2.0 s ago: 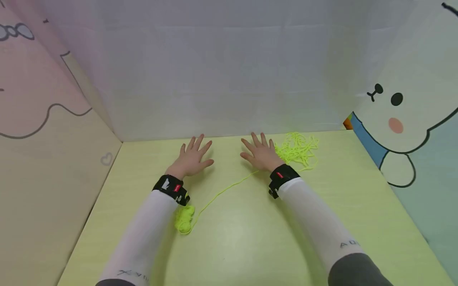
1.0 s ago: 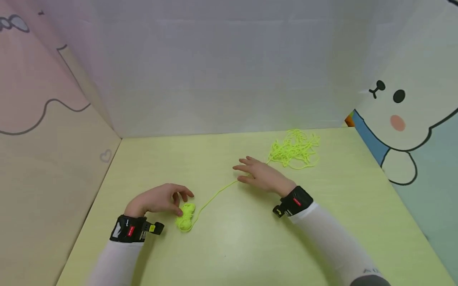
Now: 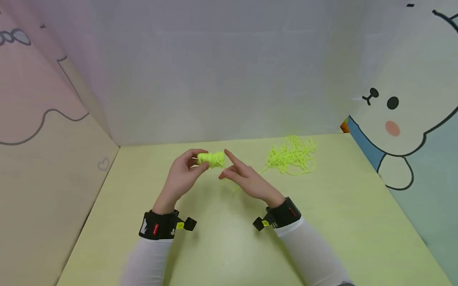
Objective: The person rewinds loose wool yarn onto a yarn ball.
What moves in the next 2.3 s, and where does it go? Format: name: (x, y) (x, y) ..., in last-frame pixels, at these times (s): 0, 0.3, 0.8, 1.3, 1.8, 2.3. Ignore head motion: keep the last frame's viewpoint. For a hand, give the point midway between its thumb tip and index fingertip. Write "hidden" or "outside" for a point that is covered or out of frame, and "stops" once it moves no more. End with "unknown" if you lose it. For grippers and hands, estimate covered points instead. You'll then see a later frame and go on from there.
neon yellow-green yarn ball: (212, 160) (216, 147) (219, 149) (222, 166) (231, 176) (227, 163)
left hand: (208, 160) (211, 146) (213, 147) (220, 155) (229, 170) (226, 162)
right hand: (224, 160) (228, 153) (219, 175) (227, 177) (239, 168) (238, 168)

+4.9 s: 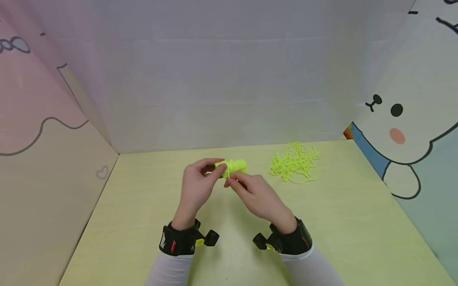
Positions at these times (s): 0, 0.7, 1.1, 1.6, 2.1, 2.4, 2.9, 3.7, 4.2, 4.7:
neon yellow-green yarn ball: (233, 168) (233, 172) (234, 188) (237, 184) (231, 166) (230, 167) (234, 184) (232, 183) (227, 171) (225, 168)
left hand: (224, 164) (225, 165) (229, 178) (233, 177) (223, 162) (221, 161) (226, 173) (228, 174) (221, 165) (216, 162)
right hand: (226, 185) (228, 188) (236, 182) (240, 179) (231, 188) (226, 191) (241, 183) (239, 180) (232, 188) (227, 193)

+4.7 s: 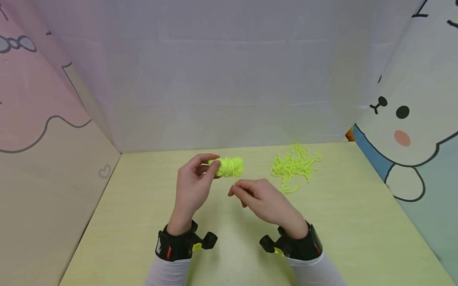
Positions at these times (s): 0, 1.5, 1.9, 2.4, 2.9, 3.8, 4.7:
neon yellow-green yarn ball: (228, 167) (240, 186) (237, 182) (235, 174) (231, 166) (243, 198) (237, 179)
left hand: (219, 161) (235, 182) (235, 180) (230, 173) (222, 166) (238, 188) (236, 176)
right hand: (230, 193) (246, 178) (243, 182) (238, 187) (232, 192) (245, 185) (238, 188)

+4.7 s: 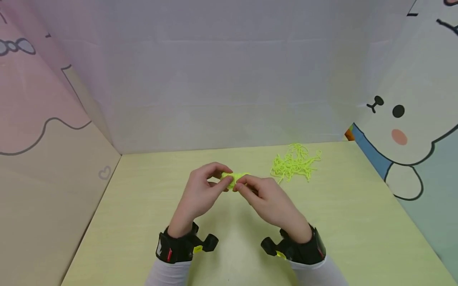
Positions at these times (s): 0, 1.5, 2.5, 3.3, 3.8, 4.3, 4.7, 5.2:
neon yellow-green yarn ball: (234, 180) (241, 195) (235, 184) (222, 164) (227, 180) (229, 193) (228, 186) (222, 169)
left hand: (232, 177) (233, 184) (229, 176) (212, 161) (217, 171) (222, 183) (221, 176) (212, 163)
right hand: (234, 189) (242, 186) (246, 181) (233, 192) (235, 193) (241, 185) (241, 185) (233, 193)

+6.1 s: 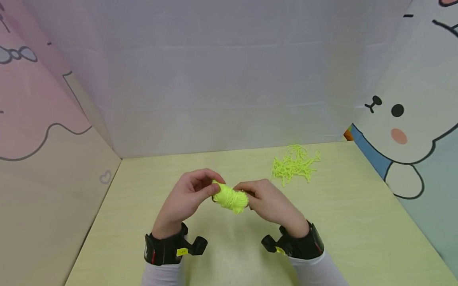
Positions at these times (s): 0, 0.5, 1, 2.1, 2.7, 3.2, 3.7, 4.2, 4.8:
neon yellow-green yarn ball: (230, 198) (235, 204) (231, 189) (235, 181) (231, 186) (233, 198) (230, 188) (230, 177) (235, 177)
left hand: (221, 186) (231, 197) (230, 186) (229, 176) (233, 188) (234, 203) (233, 191) (231, 168) (234, 168)
right hand: (234, 195) (237, 191) (233, 191) (235, 188) (240, 186) (241, 183) (238, 184) (233, 185) (234, 188)

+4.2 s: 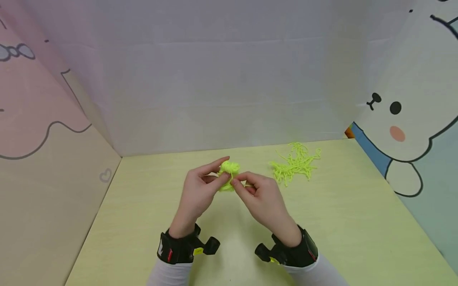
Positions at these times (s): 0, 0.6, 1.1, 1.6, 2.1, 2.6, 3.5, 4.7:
neon yellow-green yarn ball: (228, 176) (233, 175) (223, 167) (229, 180) (235, 198) (232, 184) (231, 173) (227, 179)
left hand: (229, 167) (232, 167) (218, 159) (229, 174) (239, 193) (234, 180) (230, 169) (226, 176)
right hand: (231, 183) (232, 186) (226, 191) (237, 188) (242, 184) (239, 181) (235, 186) (232, 188)

